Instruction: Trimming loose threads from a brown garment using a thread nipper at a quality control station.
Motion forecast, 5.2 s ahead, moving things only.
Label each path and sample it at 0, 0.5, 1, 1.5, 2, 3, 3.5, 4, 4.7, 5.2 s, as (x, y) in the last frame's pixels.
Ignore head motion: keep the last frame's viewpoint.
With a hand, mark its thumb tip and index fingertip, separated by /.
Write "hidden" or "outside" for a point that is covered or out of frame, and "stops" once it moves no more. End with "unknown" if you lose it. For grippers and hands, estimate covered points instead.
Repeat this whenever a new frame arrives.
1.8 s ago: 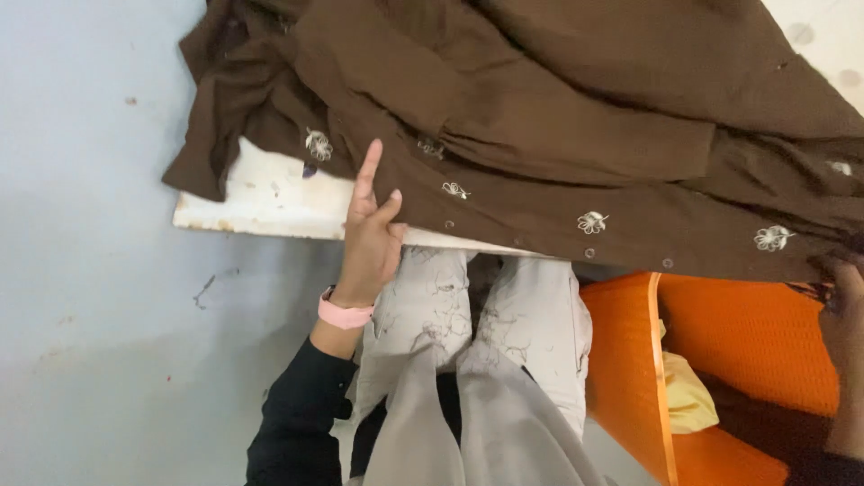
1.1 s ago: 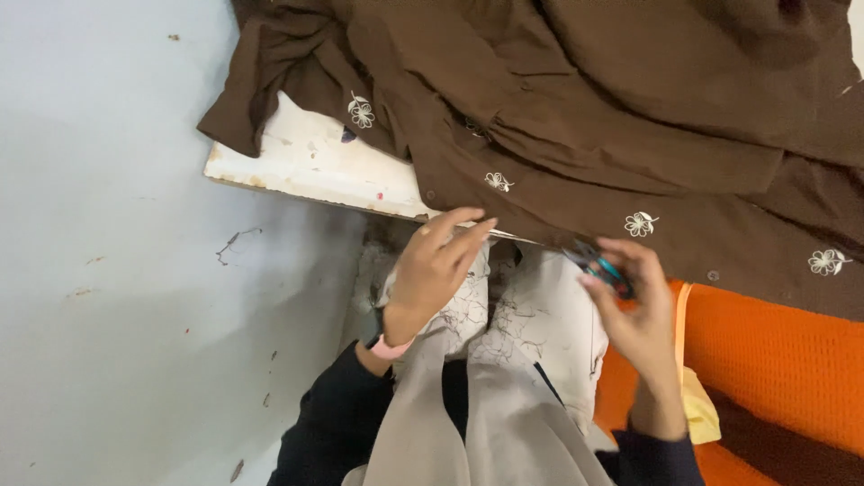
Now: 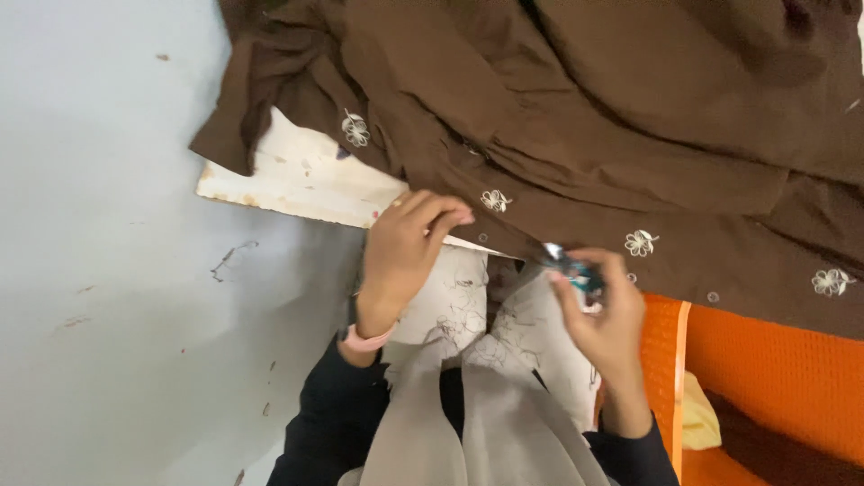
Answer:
brown embroidered shirt: (567, 121) (564, 140) (562, 136) (569, 141) (580, 145) (563, 135) (537, 141) stops
teal thread nipper: (574, 270) (582, 275) (581, 273) (584, 279) (590, 281) (618, 295) (582, 292) (589, 282) (595, 274) (597, 279)
left hand: (469, 214)/(466, 215) (405, 292)/(393, 281) (483, 311)/(489, 289) (578, 312)/(578, 307) (596, 324)/(593, 317) (562, 270)/(559, 298) (544, 274)/(542, 300) (537, 261)/(539, 291) (543, 254)/(524, 298) (542, 256)/(526, 302)
right hand: (550, 278)/(568, 259) (584, 280)/(595, 270) (586, 277)/(592, 271) (579, 279)/(587, 269) (586, 279)/(591, 272) (604, 297)/(615, 283) (569, 288)/(581, 283) (578, 281)/(590, 274) (584, 270)/(592, 266) (585, 275)/(594, 273)

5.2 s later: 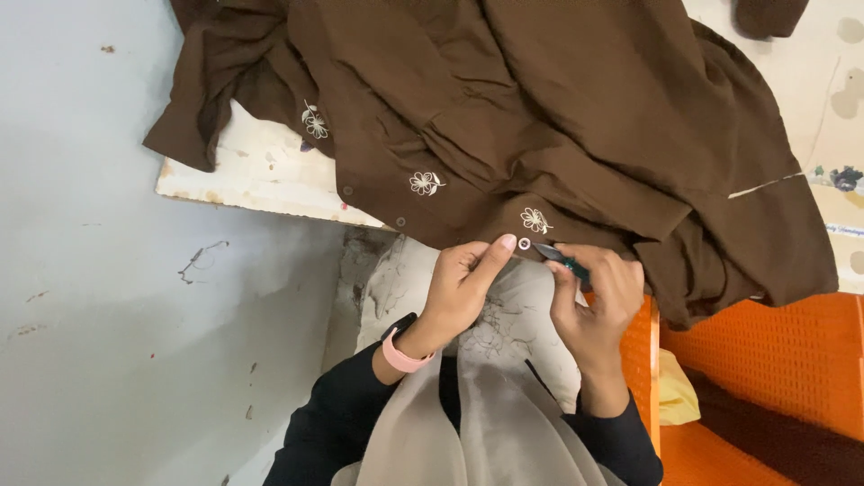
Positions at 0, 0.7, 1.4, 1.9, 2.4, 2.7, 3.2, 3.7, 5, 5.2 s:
brown embroidered shirt: (499, 121) (504, 122) (487, 111) (488, 92) (496, 88) (490, 89) (487, 89) (484, 92) (498, 4) outside
teal thread nipper: (562, 259) (549, 294) (536, 239) (586, 228) (593, 187) (599, 201) (562, 248) (604, 229) (649, 145) (643, 133)
left hand: (508, 240)/(494, 287) (506, 234)/(505, 267) (466, 149)/(468, 147) (473, 100)/(458, 107) (531, 228)/(512, 207) (532, 219)/(533, 199) (533, 221)/(538, 204) (542, 168)/(552, 143) (601, 159)/(608, 51) (618, 139)/(635, 23)
right hand: (550, 256)/(559, 254) (547, 262)/(531, 263) (540, 239)/(546, 228) (571, 227)/(589, 212) (578, 189)/(599, 174) (580, 202)/(600, 188) (553, 247)/(566, 239) (566, 225)/(604, 200) (641, 152)/(661, 128) (631, 140)/(645, 117)

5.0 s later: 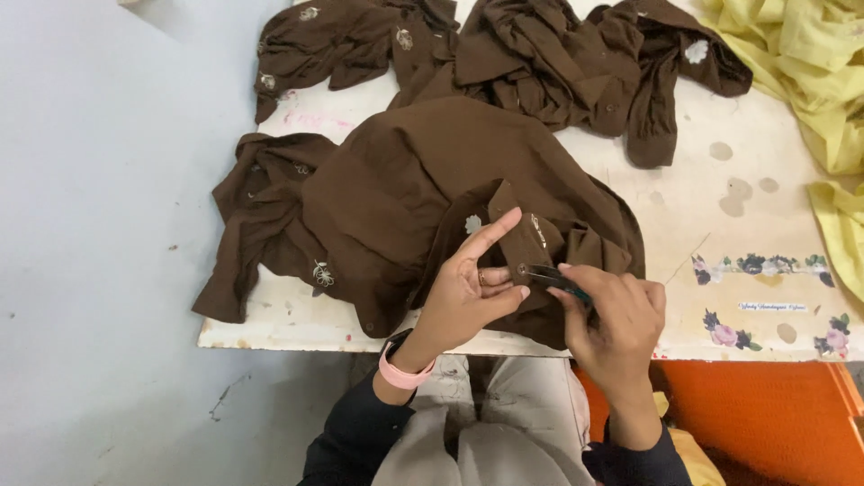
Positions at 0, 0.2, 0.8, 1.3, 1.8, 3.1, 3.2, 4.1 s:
teal thread nipper: (558, 279) (550, 272) (543, 335) (527, 370) (565, 303) (579, 300) (579, 293) (569, 297)
left hand: (526, 293)/(517, 220) (532, 280)/(528, 205) (496, 265)/(491, 196) (499, 260)/(485, 189) (479, 266)/(445, 176) (523, 314)/(528, 318) (527, 303)/(545, 280) (531, 298)/(545, 239)
right hand: (555, 283)/(560, 269) (545, 277)/(548, 263) (520, 310)/(516, 323) (490, 365)/(504, 362) (569, 279)/(568, 278) (550, 265)/(551, 277) (554, 261)/(563, 254) (542, 297)/(558, 286)

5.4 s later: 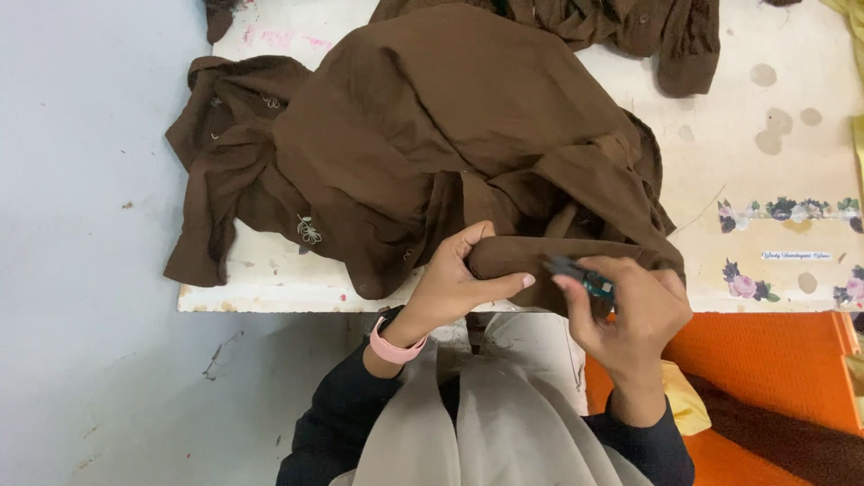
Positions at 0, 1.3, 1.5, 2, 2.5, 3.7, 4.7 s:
teal thread nipper: (582, 277) (611, 250) (591, 268) (576, 278) (570, 286) (650, 245) (579, 256)
left hand: (528, 278)/(499, 271) (548, 293)/(572, 244) (537, 284)/(557, 227) (538, 288)/(565, 231) (541, 290)/(570, 231) (409, 177)/(414, 163) (440, 239)/(442, 239)
right hand: (560, 273)/(580, 262) (571, 239)/(594, 220) (565, 266)/(591, 257) (547, 269)/(578, 261) (536, 275)/(566, 265) (647, 262)/(665, 232) (553, 254)/(569, 234)

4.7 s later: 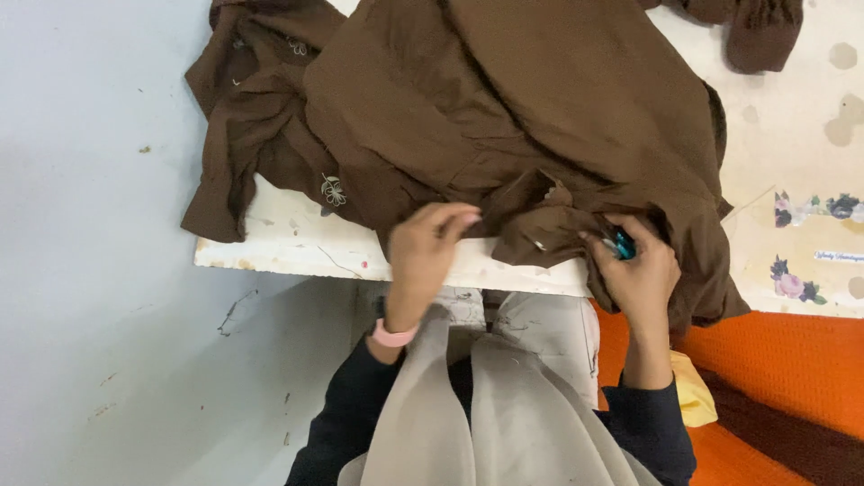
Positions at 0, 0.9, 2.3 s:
teal thread nipper: (617, 244) (599, 318) (622, 288)
left hand: (474, 216)/(474, 216) (568, 272)/(569, 215) (581, 280)/(590, 243)
right hand: (588, 241)/(608, 220) (591, 288)/(588, 273) (625, 288)/(633, 280)

